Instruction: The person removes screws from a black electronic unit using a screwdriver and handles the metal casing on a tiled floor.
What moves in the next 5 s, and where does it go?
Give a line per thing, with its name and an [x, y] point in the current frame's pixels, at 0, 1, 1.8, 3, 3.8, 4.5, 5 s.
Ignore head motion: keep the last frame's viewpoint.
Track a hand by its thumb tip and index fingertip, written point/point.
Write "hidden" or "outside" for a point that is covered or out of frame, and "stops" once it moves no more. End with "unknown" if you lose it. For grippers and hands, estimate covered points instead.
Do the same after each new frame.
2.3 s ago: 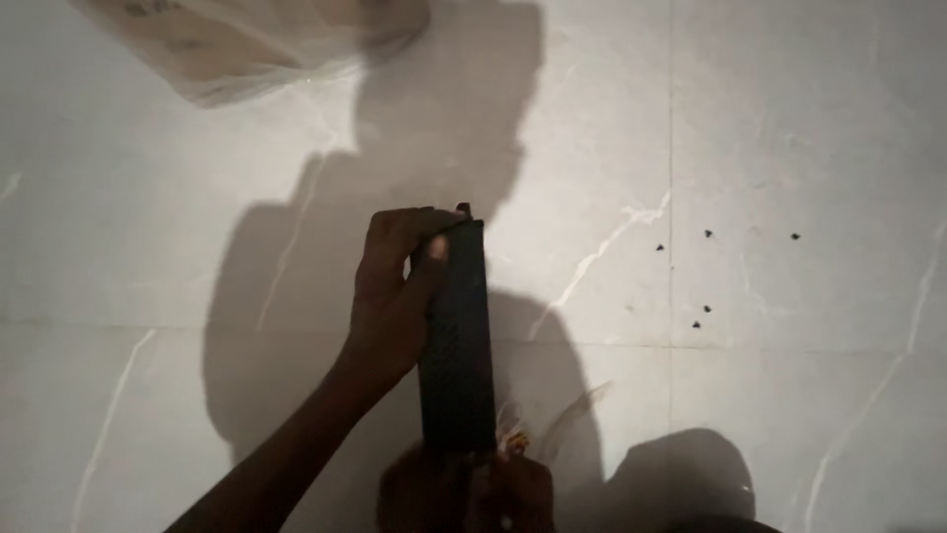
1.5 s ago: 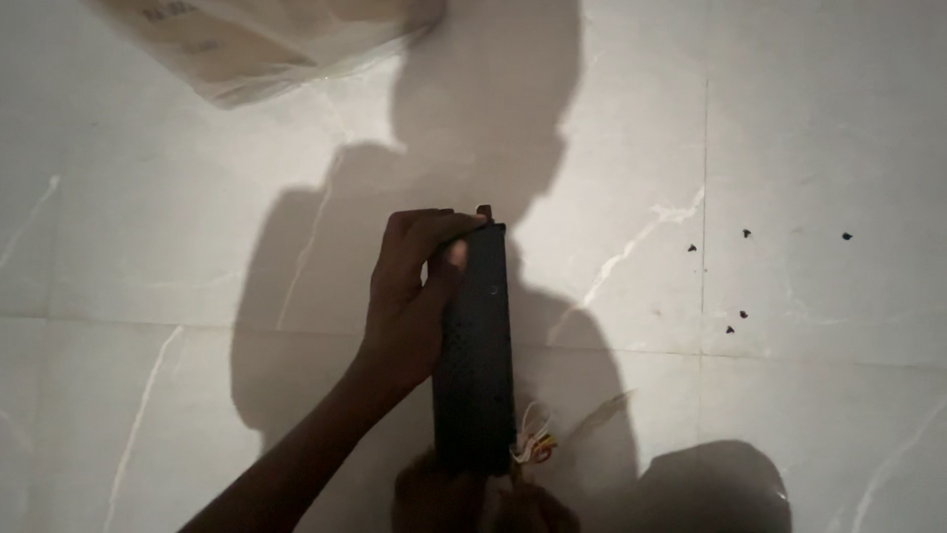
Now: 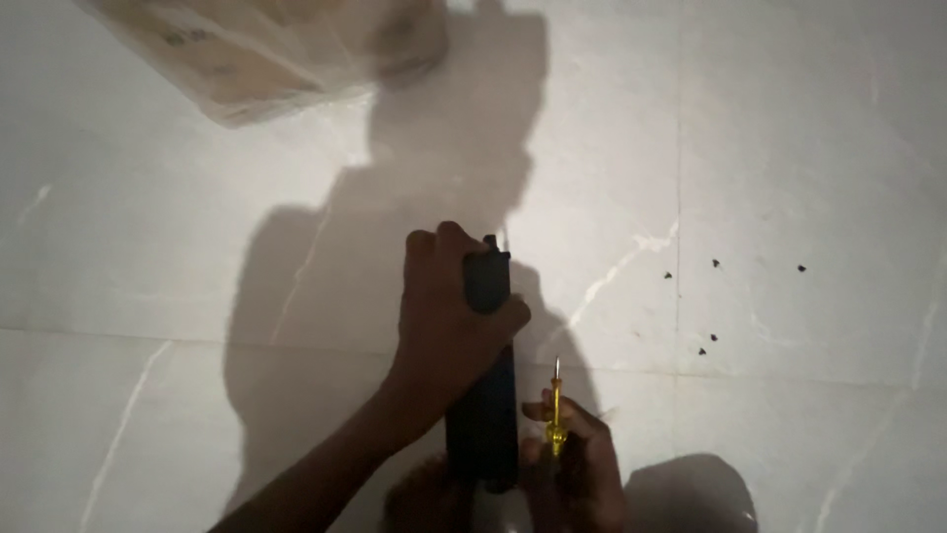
black electronic unit with wires: [482, 370] [481, 354] [482, 348] [525, 338] [512, 329] [486, 276] [477, 241]
yellow screwdriver: [556, 417] [539, 432] [548, 430] [644, 405] [598, 411] [601, 346] [631, 354]
left hand: [514, 307]/[477, 252] [509, 295]/[463, 240] [511, 290]/[462, 242] [524, 192]/[515, 262] [481, 189]/[478, 233] [587, 250]/[552, 183] [566, 183]/[538, 170]
right hand: [543, 447]/[558, 404] [496, 449]/[512, 397] [502, 428]/[510, 389] [586, 396]/[588, 369] [527, 383]/[546, 368] [590, 348]/[575, 339] [618, 363]/[636, 368]

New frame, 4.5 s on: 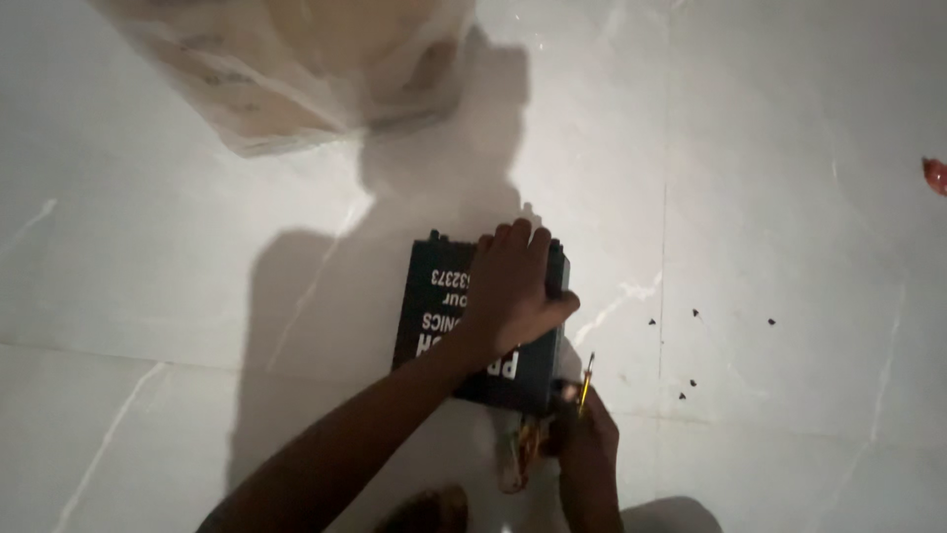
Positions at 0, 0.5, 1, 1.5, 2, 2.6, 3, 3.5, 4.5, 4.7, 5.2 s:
black electronic unit with wires: [479, 323] [473, 290] [466, 286] [472, 289] [472, 272] [467, 274] [469, 268] [471, 272] [459, 280] [465, 282] [467, 303]
yellow screwdriver: [583, 392] [611, 403] [612, 356] stops
left hand: [571, 304]/[542, 244] [554, 244]/[530, 230] [551, 226]/[525, 243] [509, 207]/[510, 207] [437, 235]/[407, 198] [427, 219]/[404, 212] [435, 220]/[409, 187] [445, 219]/[405, 195] [490, 245]/[478, 207] [507, 249]/[495, 225] [512, 259]/[496, 253]
right hand: [572, 395]/[559, 386] [598, 411]/[615, 416] [526, 298]/[534, 294] [539, 235]/[550, 213] [519, 231]/[537, 206] [520, 234]/[536, 216] [525, 234]/[541, 218] [526, 230]/[542, 219] [491, 248]/[524, 218] [526, 253]/[561, 235] [490, 401]/[515, 348]

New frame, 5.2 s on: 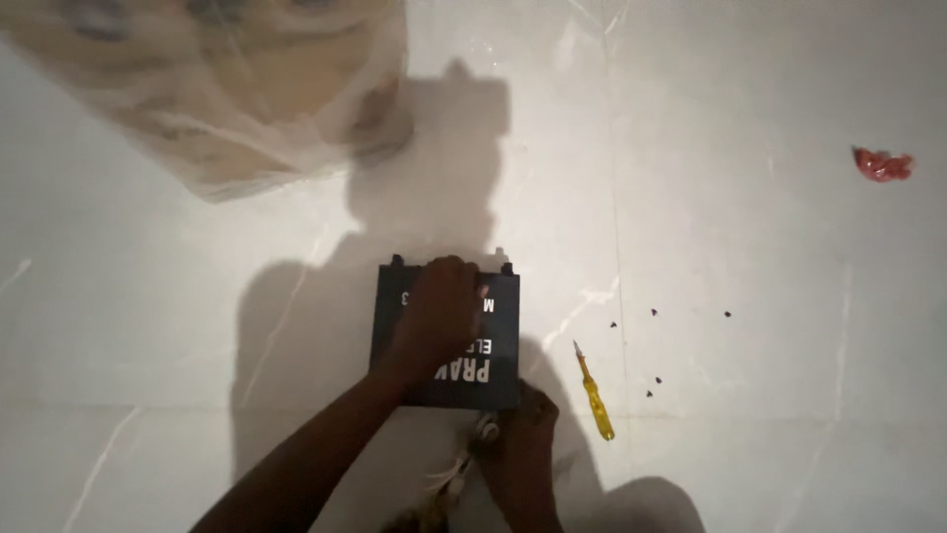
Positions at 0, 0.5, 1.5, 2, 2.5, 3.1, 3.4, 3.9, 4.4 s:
black electronic unit with wires: [447, 336] [484, 366] [479, 374] [479, 371] [484, 377] [480, 379] [484, 371] stops
left hand: [486, 290]/[471, 284] [465, 296]/[456, 287] [504, 355]/[478, 273] [496, 300]/[501, 279] [492, 302]/[500, 277] [487, 296]/[497, 287] [484, 284]/[493, 273] [474, 281]/[467, 251] [473, 270]/[476, 280]
right hand: [478, 433]/[498, 377] [525, 431]/[525, 385] [561, 388]/[558, 337] [588, 382]/[533, 358] [491, 369]/[514, 342] [500, 361]/[505, 350] [498, 343]/[526, 320] [483, 301]/[509, 265] [488, 307]/[510, 281]

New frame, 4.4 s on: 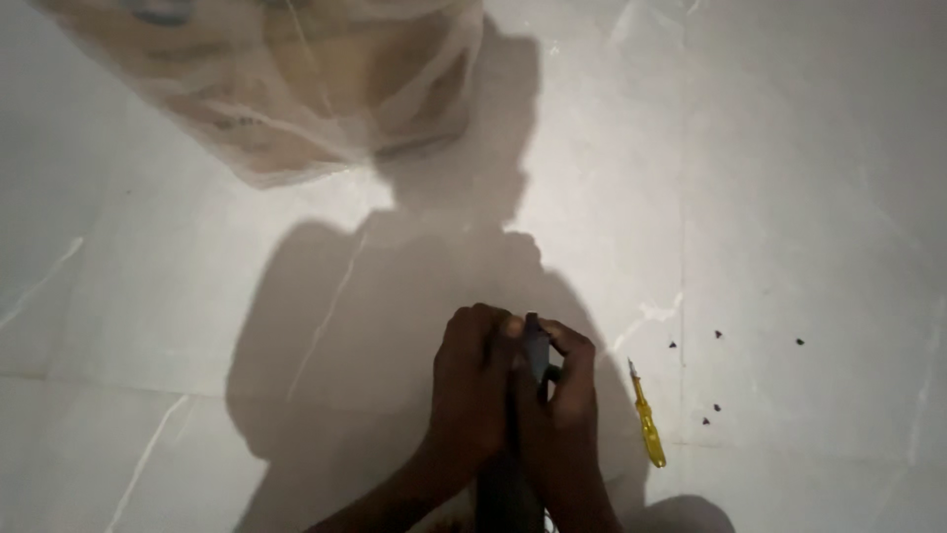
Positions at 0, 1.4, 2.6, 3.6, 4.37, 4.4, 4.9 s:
left hand: [508, 320]/[509, 328] [540, 320]/[512, 332] [555, 322]/[531, 319] [548, 314]/[527, 318] [547, 325]/[529, 324] stops
right hand: [521, 359]/[547, 328] [524, 449]/[545, 392] [526, 448]/[545, 397] [665, 355]/[671, 350] [545, 395]/[539, 373] [544, 392]/[540, 374] [540, 387]/[548, 373]

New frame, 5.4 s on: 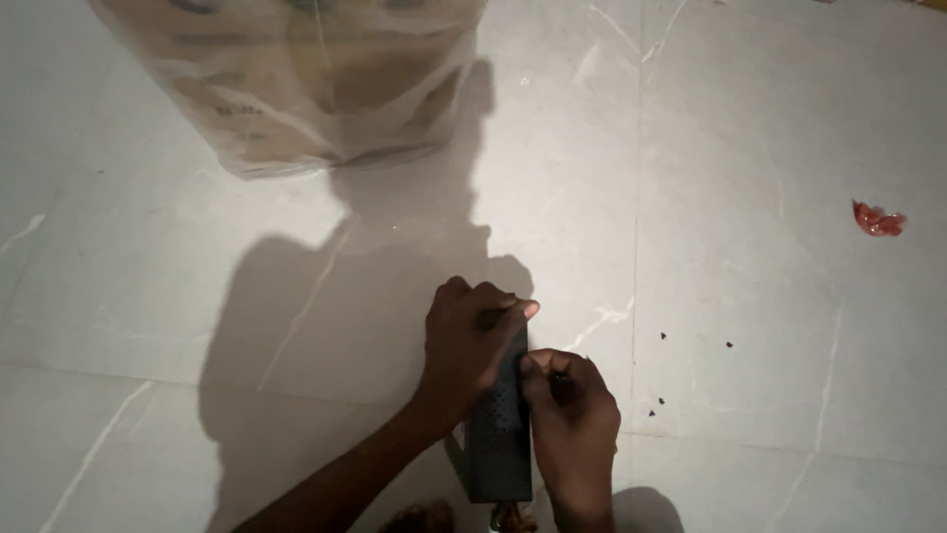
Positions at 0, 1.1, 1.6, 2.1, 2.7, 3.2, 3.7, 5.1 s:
black electronic unit with wires: [499, 406] [498, 401] [507, 409] [508, 403] [526, 399] [525, 392] [523, 316] [525, 299]
left hand: [532, 316]/[523, 315] [528, 309]/[518, 310] [528, 315]/[514, 317] [531, 315]/[519, 314] [549, 320]/[533, 300] [554, 315]/[538, 306] [582, 322]/[551, 325] [568, 315]/[566, 291]
right hand: [531, 369]/[529, 365] [520, 365]/[529, 353] [521, 352]/[534, 304] [561, 405]/[560, 406] [588, 432]/[594, 434] [592, 398]/[592, 406] [620, 310]/[621, 316] [625, 279]/[616, 305]

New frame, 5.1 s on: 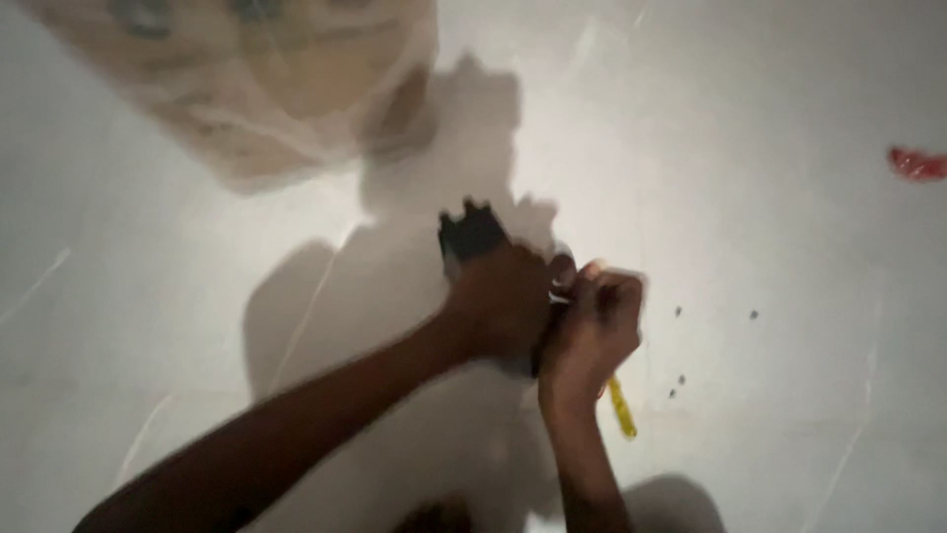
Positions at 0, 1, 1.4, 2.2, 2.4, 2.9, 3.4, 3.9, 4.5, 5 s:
black electronic unit with wires: [500, 296] [493, 288] [392, 220] [340, 178] [332, 180] [327, 181] [325, 153] stops
left hand: [549, 309]/[545, 284] [502, 213]/[492, 189] [381, 128]/[345, 123] [307, 98]/[296, 51] [320, 86]/[293, 57] [350, 65]/[353, 67] [336, 19]/[342, 30] [333, 30]/[335, 38] stops
right hand: [600, 266]/[596, 294] [575, 230]/[567, 243] [444, 121]/[439, 138] [393, 139]/[410, 159] [382, 130]/[405, 154] [388, 131]/[405, 153] [379, 119]/[398, 141] [373, 95]/[389, 117] [335, 84]/[329, 69] [337, 81]/[332, 71]

